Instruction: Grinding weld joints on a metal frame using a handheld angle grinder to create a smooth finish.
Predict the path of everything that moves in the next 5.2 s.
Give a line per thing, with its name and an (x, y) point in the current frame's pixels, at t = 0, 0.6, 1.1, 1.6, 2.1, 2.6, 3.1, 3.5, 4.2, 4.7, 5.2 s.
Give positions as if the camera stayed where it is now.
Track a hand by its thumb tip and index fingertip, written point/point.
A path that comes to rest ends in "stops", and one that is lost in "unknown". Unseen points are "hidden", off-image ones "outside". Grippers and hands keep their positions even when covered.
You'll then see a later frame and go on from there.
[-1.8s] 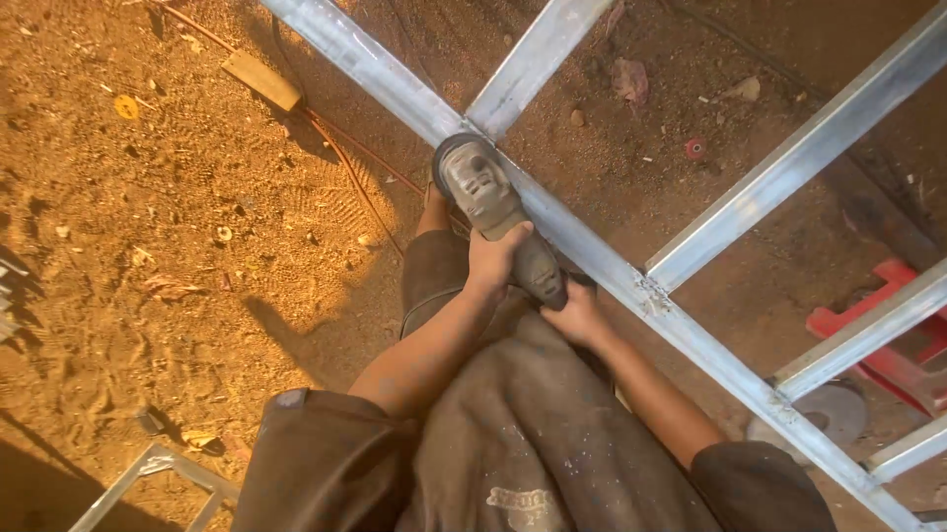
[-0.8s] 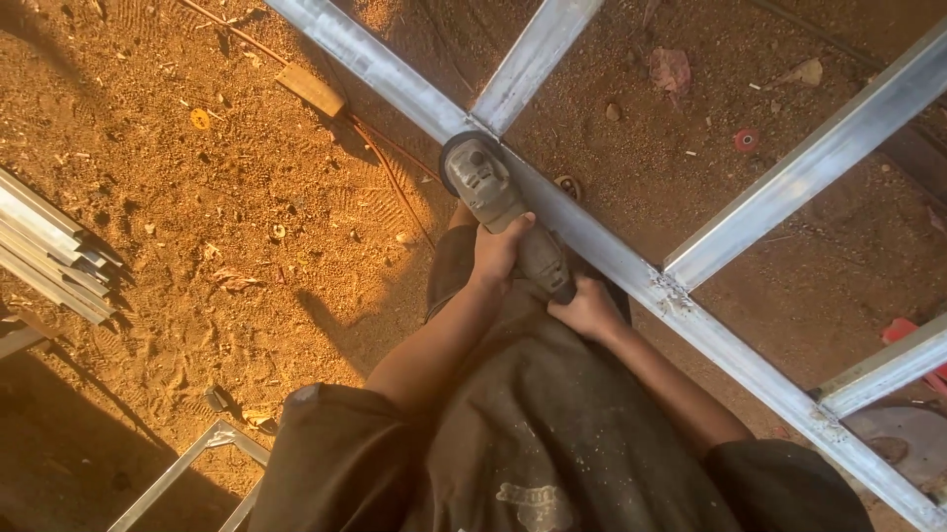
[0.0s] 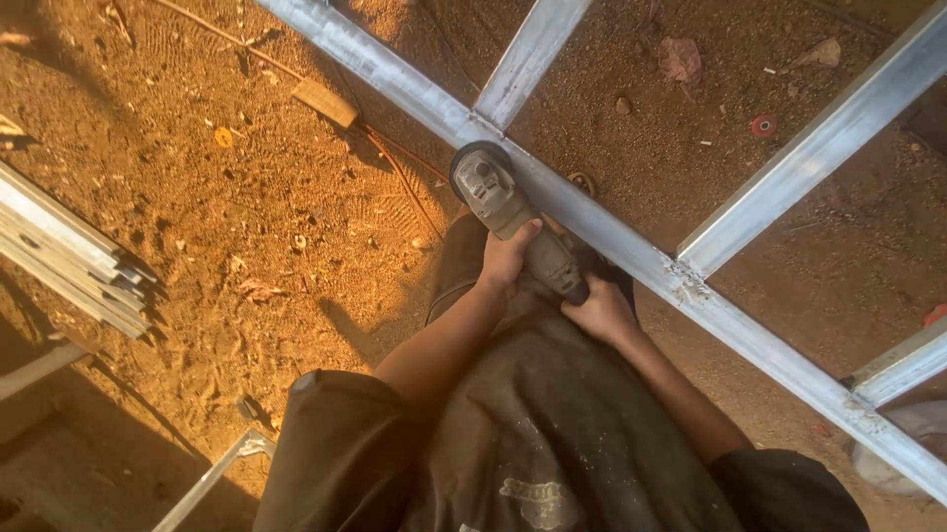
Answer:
grey angle grinder: (515, 219) (544, 241) (502, 232) (466, 200) (451, 186) (446, 186) (454, 177) (423, 147) (467, 192) (421, 162) (524, 224)
left hand: (548, 213)/(528, 212) (551, 266)/(542, 230) (496, 265)/(500, 229) (469, 241)/(474, 212) (451, 218)/(457, 183) (434, 215)/(446, 184) (445, 205)/(456, 179) (428, 178)/(432, 152) (451, 208)/(459, 182) (434, 191)/(433, 164) (523, 265)/(525, 233)
right hand: (561, 307)/(574, 291) (499, 317)/(527, 318) (446, 307)/(475, 311) (428, 288)/(463, 289) (423, 279)/(452, 281) (423, 286)/(450, 285) (423, 278)/(456, 274) (415, 260)/(446, 246) (435, 290)/(463, 292) (407, 258)/(439, 258) (460, 306)/(489, 308)

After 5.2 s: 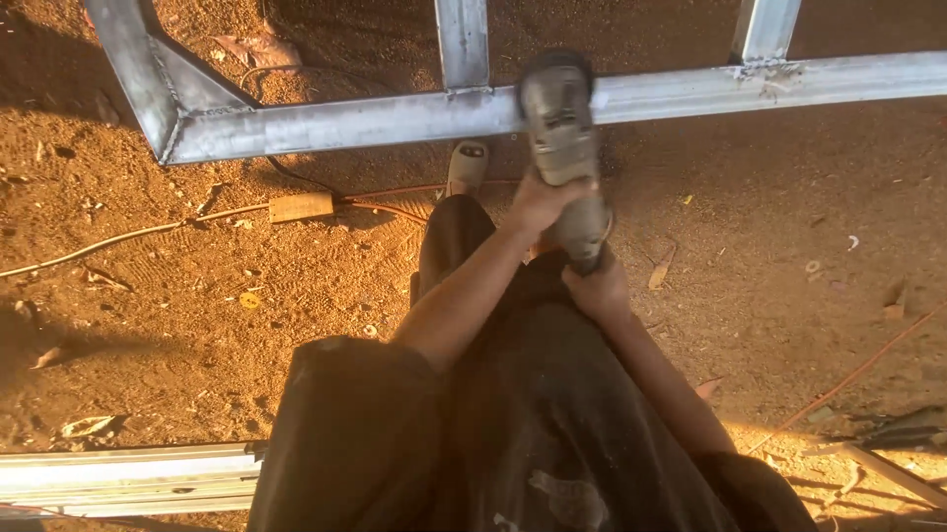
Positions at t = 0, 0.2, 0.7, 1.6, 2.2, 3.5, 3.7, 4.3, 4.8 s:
grey angle grinder: (568, 155) (534, 160) (598, 154) (563, 170) (590, 191) (576, 181) (602, 168) (687, 145) (636, 160)
left hand: (610, 186)/(579, 161) (585, 174)/(543, 153) (647, 180)/(613, 157) (611, 188)/(565, 169) (627, 216)/(591, 191) (623, 205)/(577, 179) (668, 188)/(611, 165) (767, 172)/(709, 145) (721, 177)/(659, 156)
right hand: (565, 273)/(589, 255) (565, 267)/(582, 247) (597, 266)/(618, 256) (571, 280)/(590, 268) (574, 291)/(603, 283) (582, 282)/(607, 266) (608, 268)/(627, 256) (673, 253)/(695, 244) (636, 268)/(662, 254)

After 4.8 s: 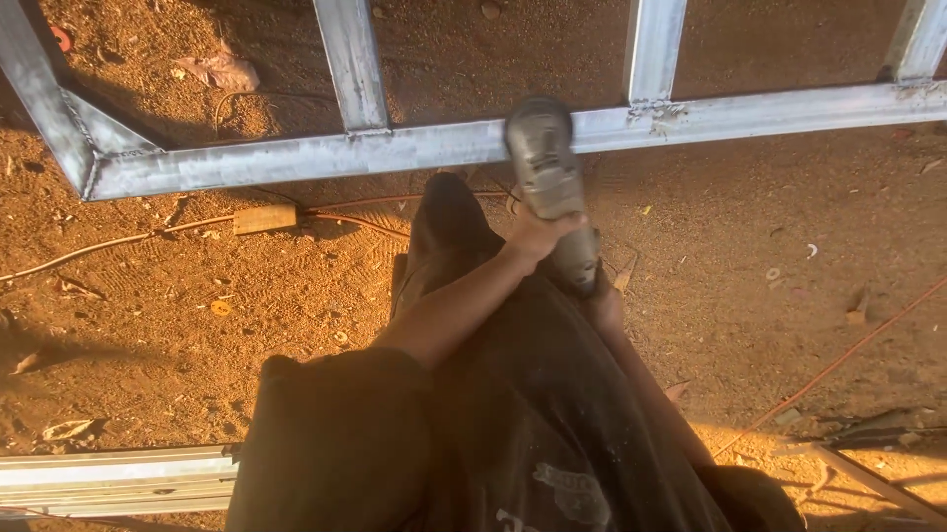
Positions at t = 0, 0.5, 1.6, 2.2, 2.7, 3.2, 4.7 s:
grey angle grinder: (553, 191) (519, 209) (560, 208) (664, 188) (673, 178) (665, 191) (671, 173)
left hand: (612, 216)/(569, 189) (575, 230)/(539, 206) (629, 231)/(581, 206) (724, 216)/(678, 186) (727, 206)/(678, 174) (722, 221)/(668, 194) (720, 203)/(673, 176)
right hand: (561, 290)/(590, 276) (550, 296)/(572, 263) (560, 302)/(585, 287) (616, 288)/(641, 288) (628, 282)/(646, 279) (625, 290)/(641, 287) (633, 283)/(648, 277)

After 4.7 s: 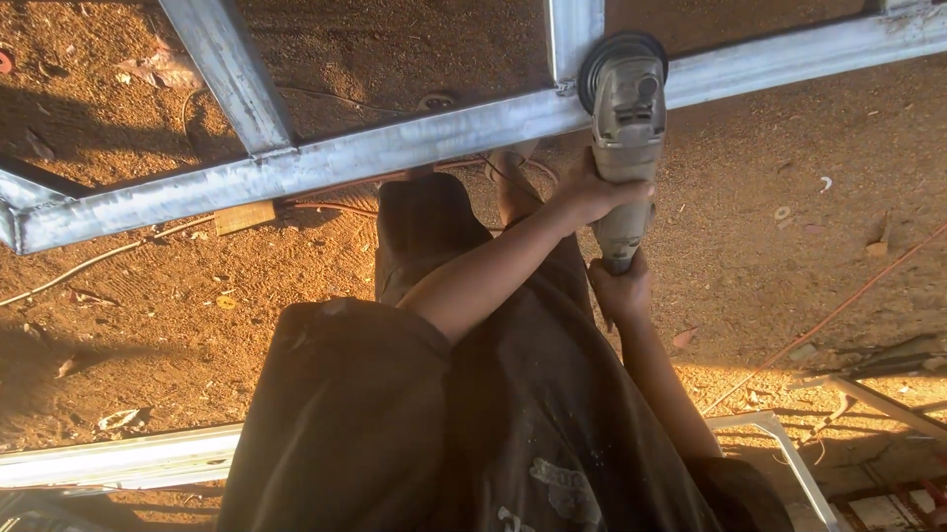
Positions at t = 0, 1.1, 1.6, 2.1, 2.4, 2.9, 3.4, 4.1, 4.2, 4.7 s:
grey angle grinder: (624, 151) (614, 153) (614, 162) (633, 175) (598, 164) (560, 174) (555, 176) (532, 183) (528, 179) (549, 179)
left hand: (662, 196)/(620, 159) (641, 195)/(602, 164) (641, 198)/(605, 167) (651, 216)/(614, 175) (639, 203)/(591, 155) (591, 217)/(562, 171) (577, 213)/(556, 173) (551, 228)/(535, 189) (550, 225)/(533, 189) (562, 218)/(543, 184)
right hand: (598, 268)/(616, 259) (591, 270)/(610, 265) (591, 274)/(608, 271) (574, 281)/(596, 277) (522, 262)/(543, 257) (455, 236)/(479, 243) (443, 228)/(462, 238) (423, 242)/(438, 249) (426, 245)/(443, 254) (438, 239)/(454, 245)

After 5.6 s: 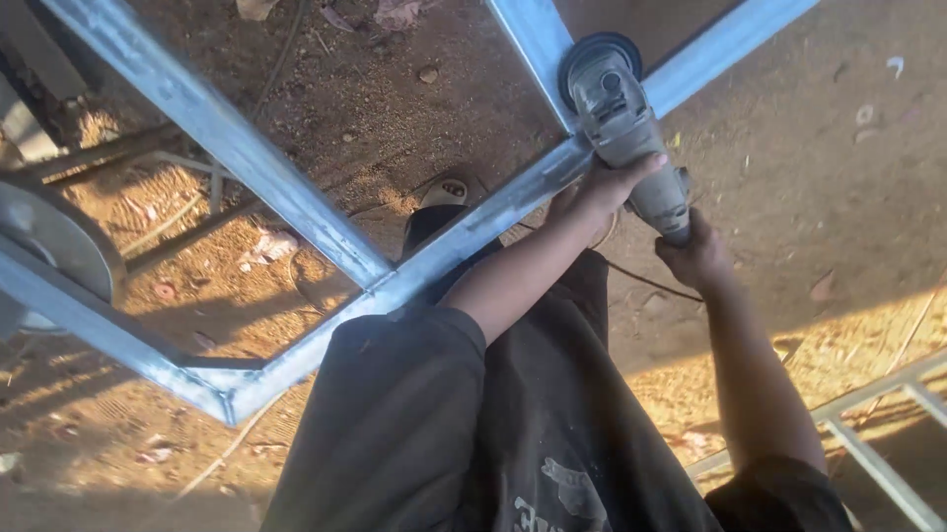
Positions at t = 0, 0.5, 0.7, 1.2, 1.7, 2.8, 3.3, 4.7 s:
grey angle grinder: (629, 139) (669, 67) (672, 44) (669, 16) (768, 48) (648, 162) (671, 146) (696, 122)
left hand: (682, 151)/(636, 143) (739, 39)/(676, 50) (748, 18)/(684, 30) (731, 18)/(671, 36) (852, 47)/(773, 63) (726, 162)/(665, 160) (738, 150)/(675, 143) (793, 96)/(719, 102)
right hand: (656, 244)/(676, 225) (782, 95)/(783, 64) (792, 54)/(792, 19) (779, 55)/(773, 25) (826, 127)/(841, 93) (699, 241)/(712, 212) (713, 237)/(728, 212) (760, 199)/(772, 170)

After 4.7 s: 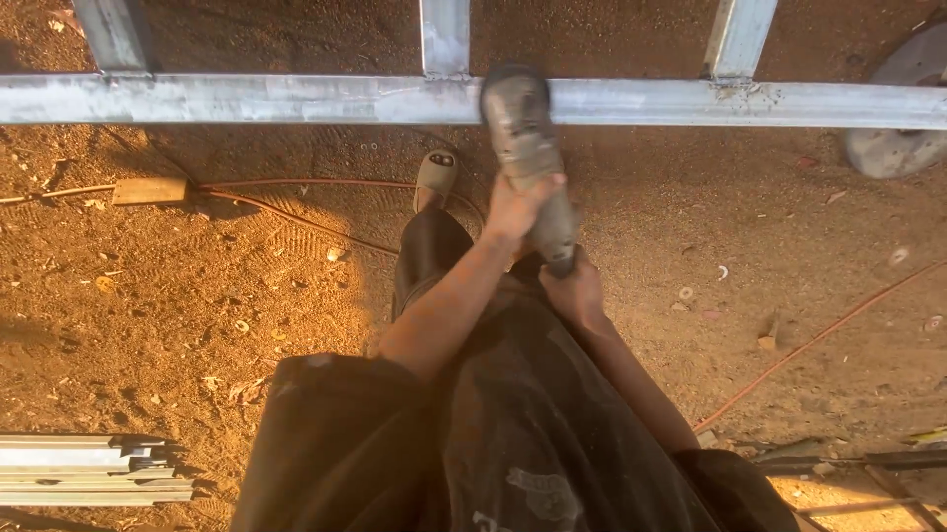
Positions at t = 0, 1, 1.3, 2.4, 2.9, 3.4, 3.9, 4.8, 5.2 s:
grey angle grinder: (530, 164) (607, 176) (551, 173) (480, 154) (718, 160) (689, 155) (633, 145) (758, 162) (760, 180)
left hand: (587, 172)/(550, 155) (646, 199)/(614, 179) (603, 189)/(560, 168) (531, 175)/(503, 154) (783, 181)/(706, 156) (768, 168)/(697, 145) (711, 151)/(649, 137) (845, 173)/(758, 159) (854, 202)/(792, 181)
right hand: (547, 270)/(570, 254) (576, 283)/(600, 270) (560, 281)/(584, 263) (505, 264)/(527, 249) (641, 264)/(658, 258) (649, 258)/(668, 244) (630, 248)/(651, 229) (668, 261)/(691, 257) (677, 275)/(695, 268)

